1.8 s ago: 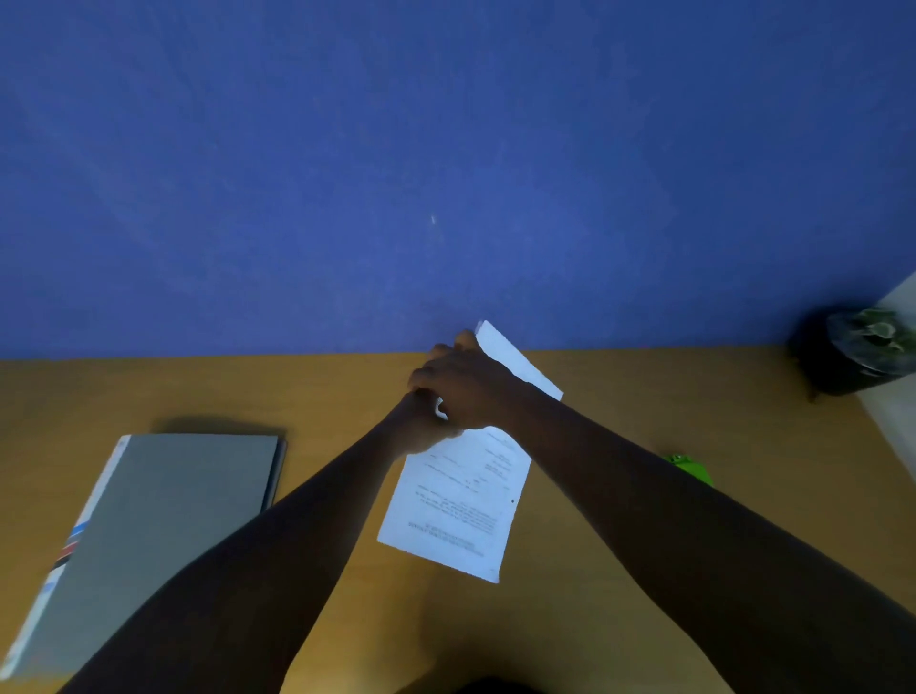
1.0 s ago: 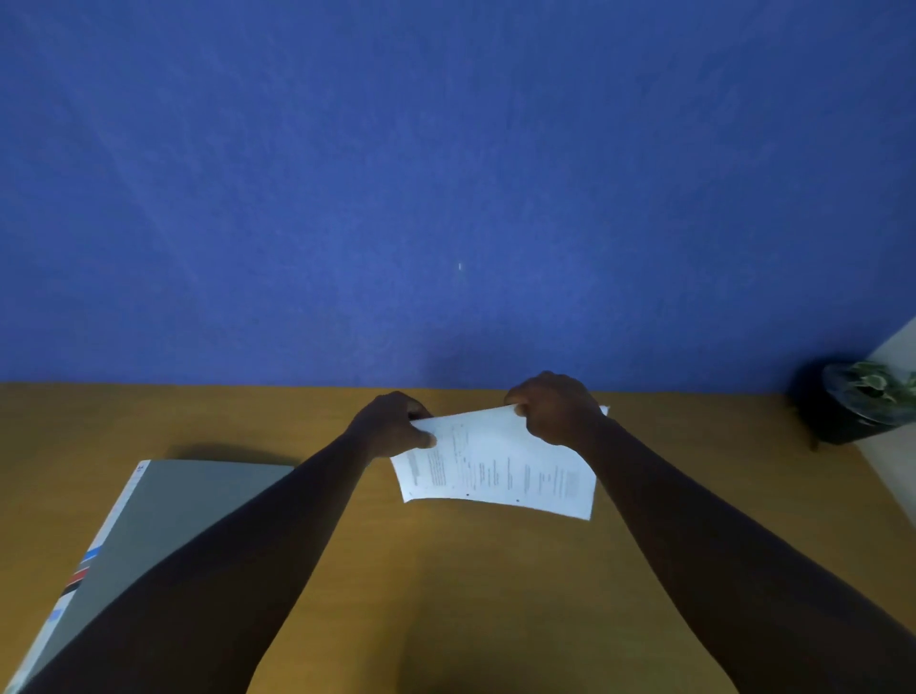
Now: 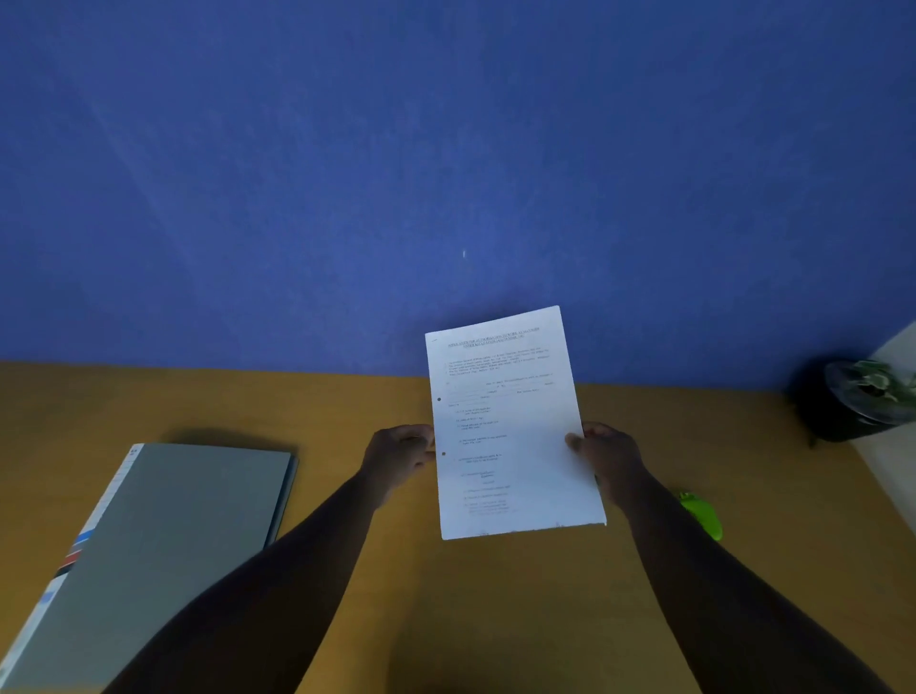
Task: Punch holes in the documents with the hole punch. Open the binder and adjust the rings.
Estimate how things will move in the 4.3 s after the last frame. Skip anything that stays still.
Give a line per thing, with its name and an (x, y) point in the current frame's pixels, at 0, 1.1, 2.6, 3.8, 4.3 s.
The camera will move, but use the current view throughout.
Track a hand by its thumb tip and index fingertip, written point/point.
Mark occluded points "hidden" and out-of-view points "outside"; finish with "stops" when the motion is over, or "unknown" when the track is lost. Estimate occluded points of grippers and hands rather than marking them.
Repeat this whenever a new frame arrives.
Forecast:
white hole-punched documents: (510, 425) (490, 521) (498, 510) stops
grey ring binder: (157, 551) (157, 551) (157, 551) (141, 568) (117, 565)
left hand: (430, 438)/(435, 432) (424, 515)/(429, 515) (197, 536)/(185, 517) (72, 611)/(17, 629) outside/(4, 649)
right hand: (567, 440)/(566, 437) (551, 534)/(548, 537) (325, 540)/(329, 547) (233, 578)/(249, 571) (197, 538)/(194, 542)

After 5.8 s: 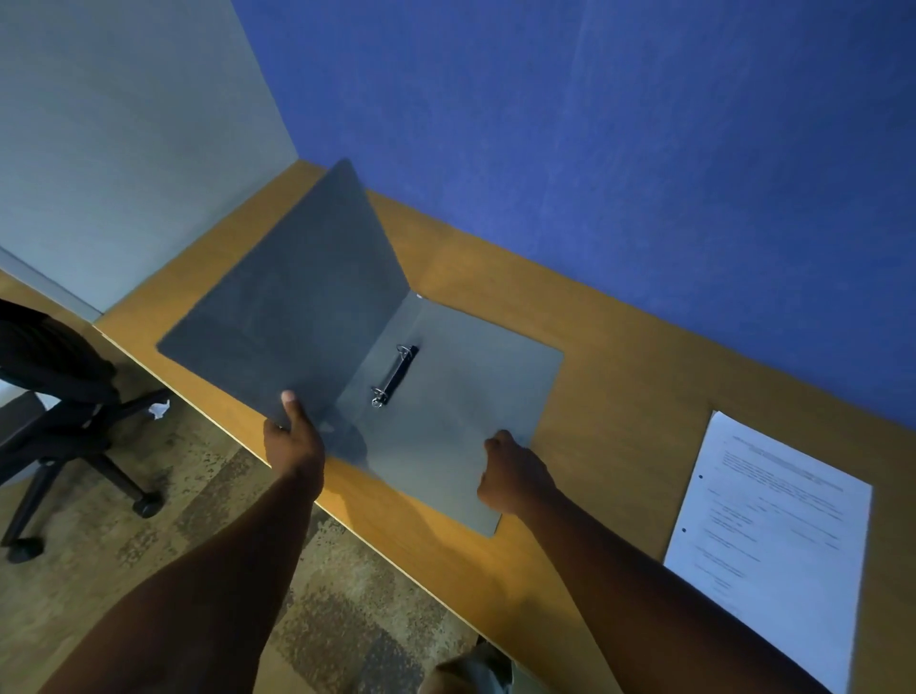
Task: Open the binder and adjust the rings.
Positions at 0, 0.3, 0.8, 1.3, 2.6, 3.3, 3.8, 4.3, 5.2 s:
grey ring binder: (375, 369) (373, 367) (381, 365) (382, 365) (381, 353) stops
left hand: (283, 394)/(291, 407) (277, 385)/(283, 406) (292, 382)/(243, 412) (298, 396)/(298, 393) (410, 376)/(400, 366) (403, 369)/(403, 360) (398, 366)/(404, 366) (410, 361)/(404, 354) (404, 354)/(396, 361)

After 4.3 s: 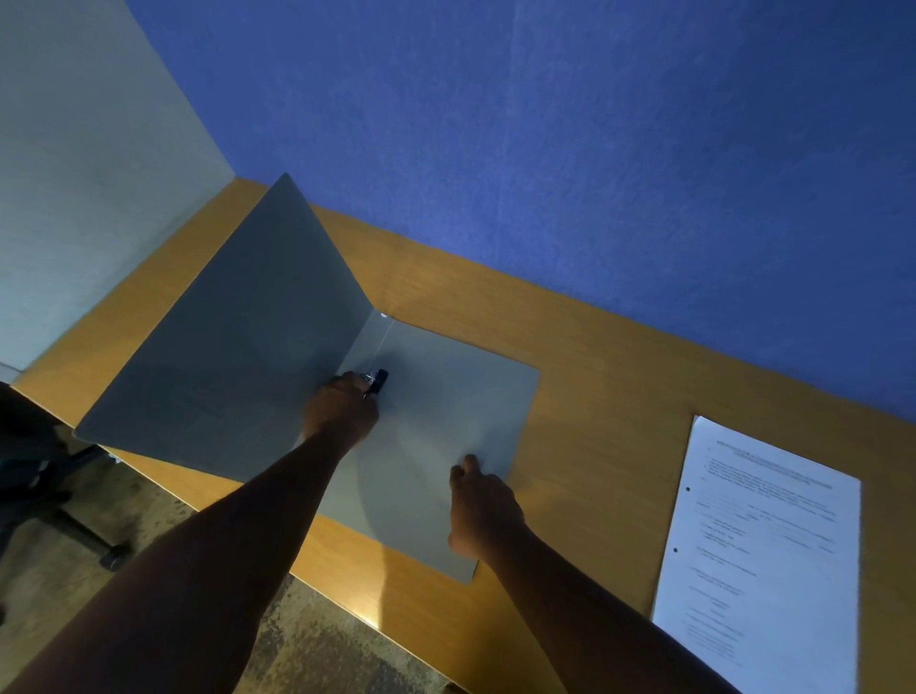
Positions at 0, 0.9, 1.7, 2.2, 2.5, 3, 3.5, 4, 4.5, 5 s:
left hand: (370, 395)/(364, 386) (362, 389)/(355, 395) (369, 380)/(364, 391) (376, 385)/(378, 375) (382, 376)/(371, 371) (359, 376)/(366, 372) stops
right hand: (461, 524)/(461, 469) (459, 527)/(460, 471) (463, 528)/(460, 485) (467, 512)/(467, 485) (437, 465)/(441, 442) (391, 418)/(386, 375) (376, 411)/(378, 370) (374, 411)/(374, 379) stops

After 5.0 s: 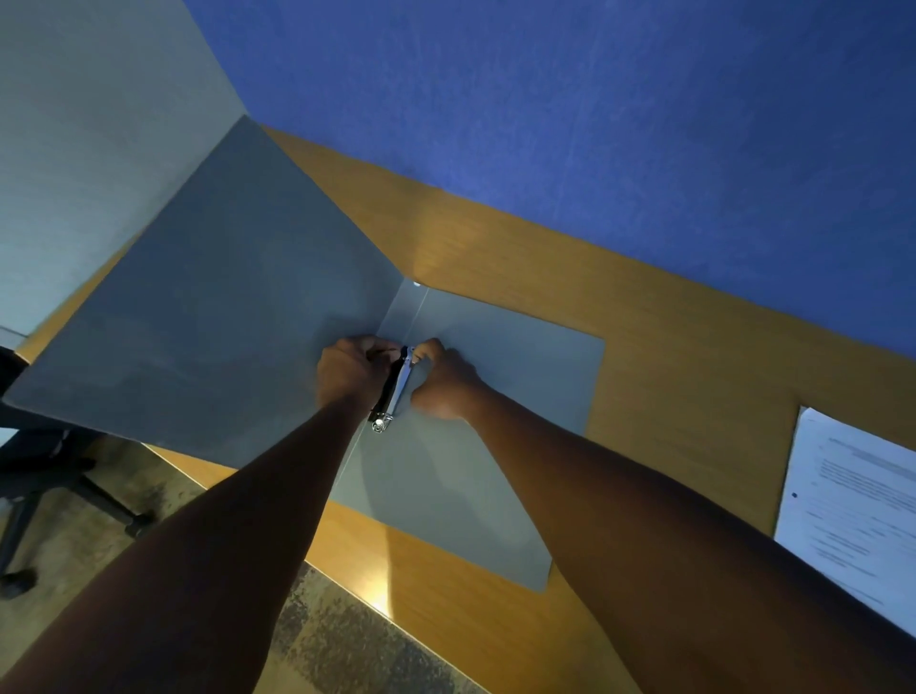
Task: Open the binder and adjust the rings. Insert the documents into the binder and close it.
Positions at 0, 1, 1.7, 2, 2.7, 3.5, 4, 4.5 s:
white hole-punched documents: (862, 515) (862, 515) (862, 515) (862, 515) (848, 576) (849, 577) (869, 586) (882, 571)
left hand: (392, 355)/(398, 350) (379, 356)/(386, 346) (621, 375)/(627, 361) (726, 433)/(723, 423) (821, 552)/(768, 508) (856, 569)/(818, 549) (893, 563)/(878, 551) (902, 551)/(894, 532)
right hand: (420, 389)/(419, 358) (453, 416)/(470, 376) (691, 456)/(706, 419) (823, 511)/(818, 476) outside outside outside outside

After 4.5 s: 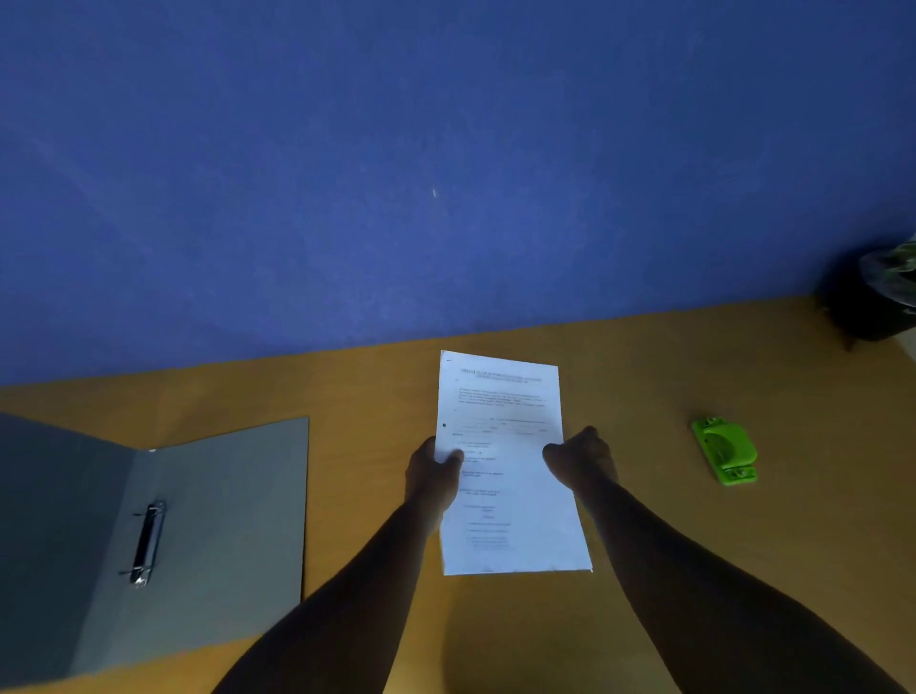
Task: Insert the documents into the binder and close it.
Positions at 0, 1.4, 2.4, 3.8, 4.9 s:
white hole-punched documents: (507, 464) (318, 468) (212, 523) (212, 541) (214, 541)
left hand: (457, 451)/(458, 442) (251, 455)/(259, 449) (123, 518)/(121, 539) (139, 518)/(142, 544) (131, 569)/(130, 565)
right hand: (559, 457)/(575, 443) (347, 464)/(358, 456) (236, 508)/(245, 493) (228, 530)/(237, 512) (230, 530)/(242, 513)

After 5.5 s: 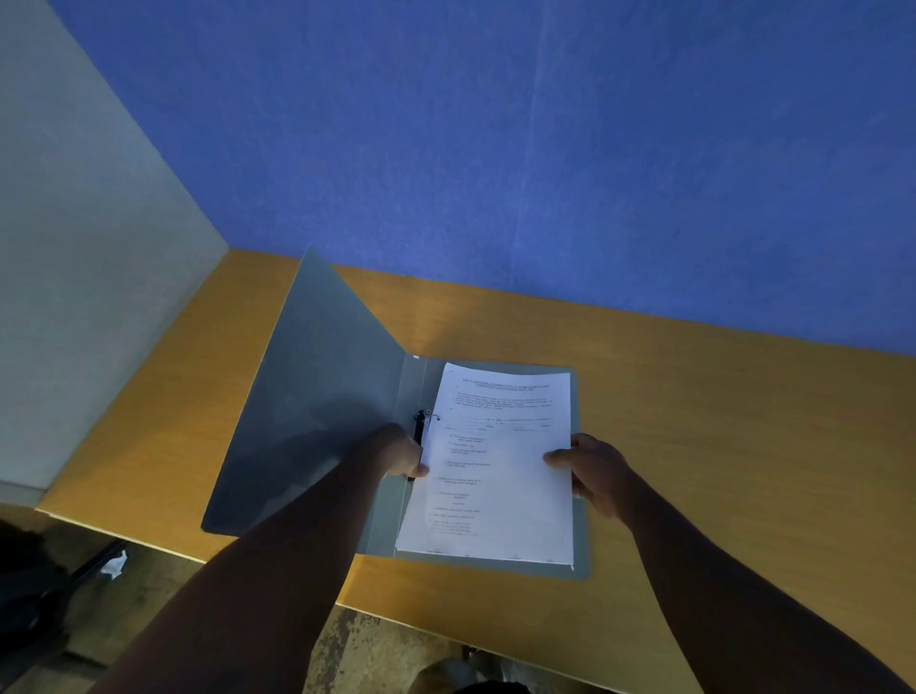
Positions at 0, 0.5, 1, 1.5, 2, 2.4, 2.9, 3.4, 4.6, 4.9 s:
right hand: (545, 460)/(547, 447) (546, 457)/(550, 445) (546, 463)/(548, 453) (554, 476)/(563, 458) (483, 451)/(490, 422) (443, 444)/(440, 412) (436, 447)/(440, 411) (437, 449)/(446, 423) stops

